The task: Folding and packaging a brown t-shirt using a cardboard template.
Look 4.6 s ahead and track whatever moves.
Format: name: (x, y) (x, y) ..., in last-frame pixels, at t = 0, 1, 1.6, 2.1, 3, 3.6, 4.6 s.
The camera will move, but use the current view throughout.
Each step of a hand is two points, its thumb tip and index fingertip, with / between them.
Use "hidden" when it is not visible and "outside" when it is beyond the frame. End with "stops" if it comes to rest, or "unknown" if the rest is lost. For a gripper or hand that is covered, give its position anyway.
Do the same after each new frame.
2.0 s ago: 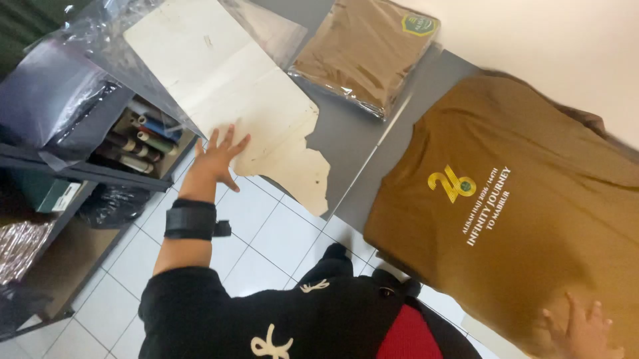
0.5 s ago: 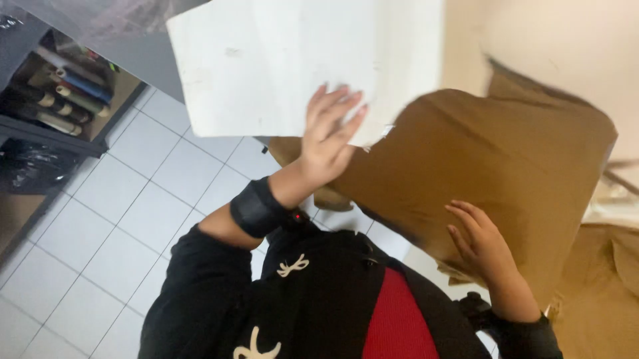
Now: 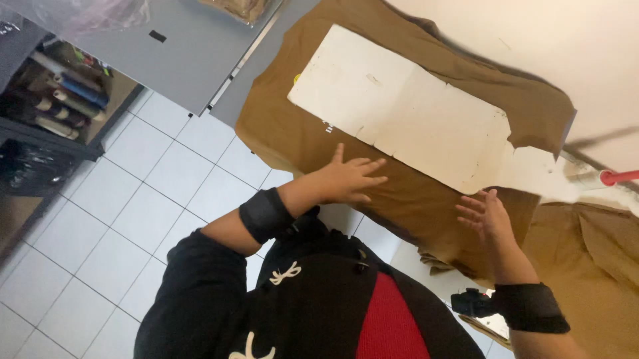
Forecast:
white cardboard template: (414, 112) (431, 122) (431, 129) (422, 128) (400, 128) (404, 132) (405, 130)
brown long-sleeved t-shirt: (409, 175) (406, 179) (403, 186) (392, 182) (388, 198) stops
left hand: (364, 203)/(384, 180) (274, 135)/(276, 115) (271, 128)/(271, 114) (267, 129)/(267, 115) (273, 122)/(275, 107) stops
right hand: (492, 192)/(480, 187) (478, 202)/(509, 203) (470, 204)/(517, 207) (479, 201)/(506, 190) (461, 208)/(520, 196) (472, 218)/(501, 217) (462, 213)/(497, 214)

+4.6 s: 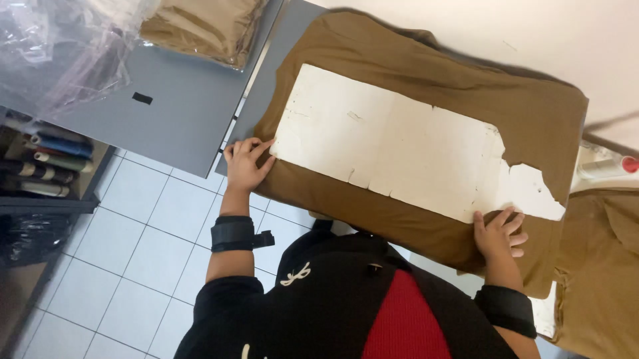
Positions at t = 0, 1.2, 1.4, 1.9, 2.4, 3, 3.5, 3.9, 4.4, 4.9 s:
white cardboard template: (404, 146) (421, 150) stops
brown long-sleeved t-shirt: (399, 211) (385, 209) (381, 212) (381, 199) (405, 191) (428, 225) (427, 169) (390, 153) (410, 156) (393, 140)
left hand: (273, 159)/(271, 143) (267, 191)/(241, 175) (282, 200)/(275, 194) (304, 242)/(296, 237) (308, 276)/(307, 266) (261, 219)/(269, 204) outside (361, 37)/(362, 14) (299, 141)/(305, 117) (302, 145)/(308, 119)
right hand: (476, 213)/(512, 207) (528, 280)/(551, 284) (525, 283)/(539, 284) (524, 281)/(540, 278) (528, 278)/(544, 269) (595, 268)/(590, 260) (588, 196)/(578, 198) (550, 215)/(567, 217) (537, 244)/(555, 249) (438, 129)/(452, 112)

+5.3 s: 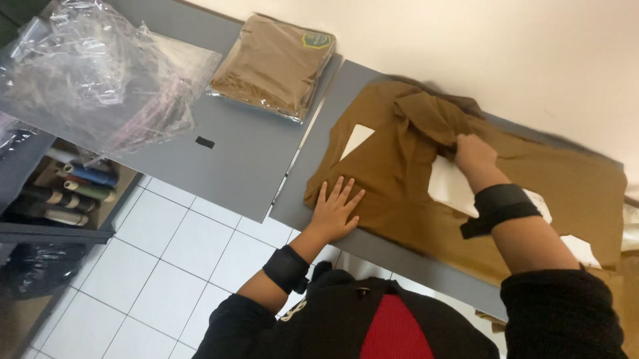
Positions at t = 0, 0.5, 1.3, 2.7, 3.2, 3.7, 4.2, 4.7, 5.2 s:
brown long-sleeved t-shirt: (439, 204) (458, 185) (453, 188) (446, 194) (448, 198) (454, 194) (454, 194) (446, 213) (470, 198)
left hand: (358, 218)/(362, 191) (355, 213)/(360, 187) (354, 199)/(353, 179) (356, 207)/(352, 185) (357, 211)/(355, 183) (351, 199)/(346, 174) (419, 102)/(415, 101) (451, 109)/(451, 109) (421, 76)/(417, 76)
right hand: (461, 148)/(461, 142) outside/(636, 248) (572, 242)/(574, 245) (559, 261)/(565, 246) (501, 272)/(516, 245) (522, 271)/(528, 243) (598, 201)/(599, 175) (630, 181)/(619, 175) outside

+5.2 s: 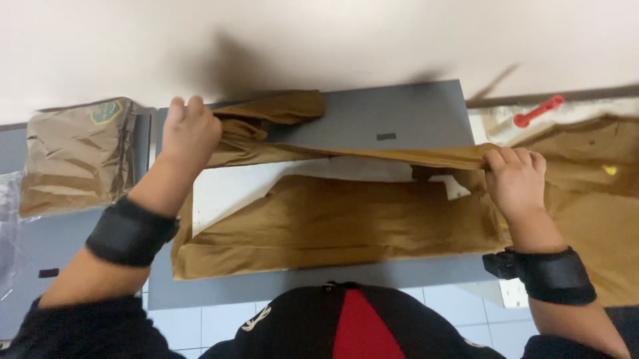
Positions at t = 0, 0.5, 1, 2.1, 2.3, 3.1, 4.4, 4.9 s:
brown long-sleeved t-shirt: (339, 204) (344, 219) (342, 229) (319, 221) (297, 242) (282, 244) (326, 237) (319, 243)
left hand: (211, 130)/(208, 131) (244, 266)/(250, 264) (225, 279)/(230, 275) (262, 291)/(267, 290) (229, 286)/(233, 277) (224, 266)/(224, 264) (232, 246)/(224, 228) (232, 253)/(220, 229)
right hand: (487, 169)/(485, 164) (483, 230)/(475, 220) (506, 223)/(500, 222) (268, 209)/(281, 200) (279, 246)/(271, 230) outside/(373, 307) (445, 204)/(457, 199) (445, 191)/(455, 180)

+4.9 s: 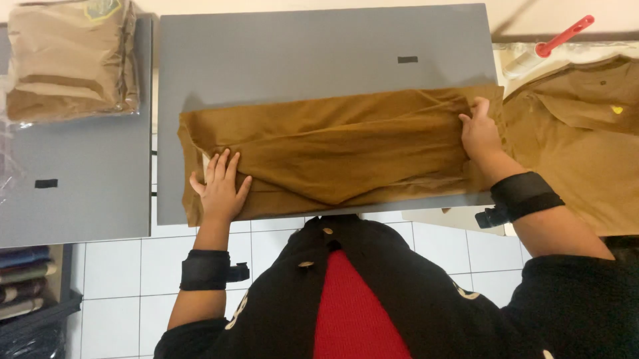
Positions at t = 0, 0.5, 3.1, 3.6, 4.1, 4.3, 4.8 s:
white cardboard template: (206, 160) hidden outside (1, 233) (69, 173) stops
brown long-sleeved t-shirt: (344, 155) (348, 152) (321, 142) stops
left hand: (250, 178)/(236, 154) (241, 180)/(223, 158) outside outside (59, 211)/(45, 189) (146, 195)/(135, 172) (265, 179)/(235, 133)
right hand: (463, 114)/(475, 102) (468, 136)/(468, 115) unknown

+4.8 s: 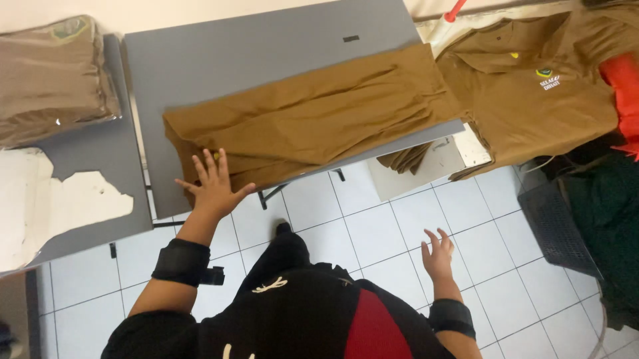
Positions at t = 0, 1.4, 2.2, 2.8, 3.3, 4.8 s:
brown long-sleeved t-shirt: (315, 120) (333, 108) (329, 127) (314, 120) (277, 126) (303, 108)
left hand: (255, 187)/(220, 151) (350, 150)/(336, 122) (370, 177)/(348, 130) (302, 148)/(300, 134) (320, 159)/(315, 138) (279, 92)/(273, 83)
right hand: (422, 244)/(424, 231) (417, 113)/(425, 110) (423, 98)/(414, 89) (361, 73)/(349, 58) (369, 172)/(345, 147) (376, 162)/(355, 144)

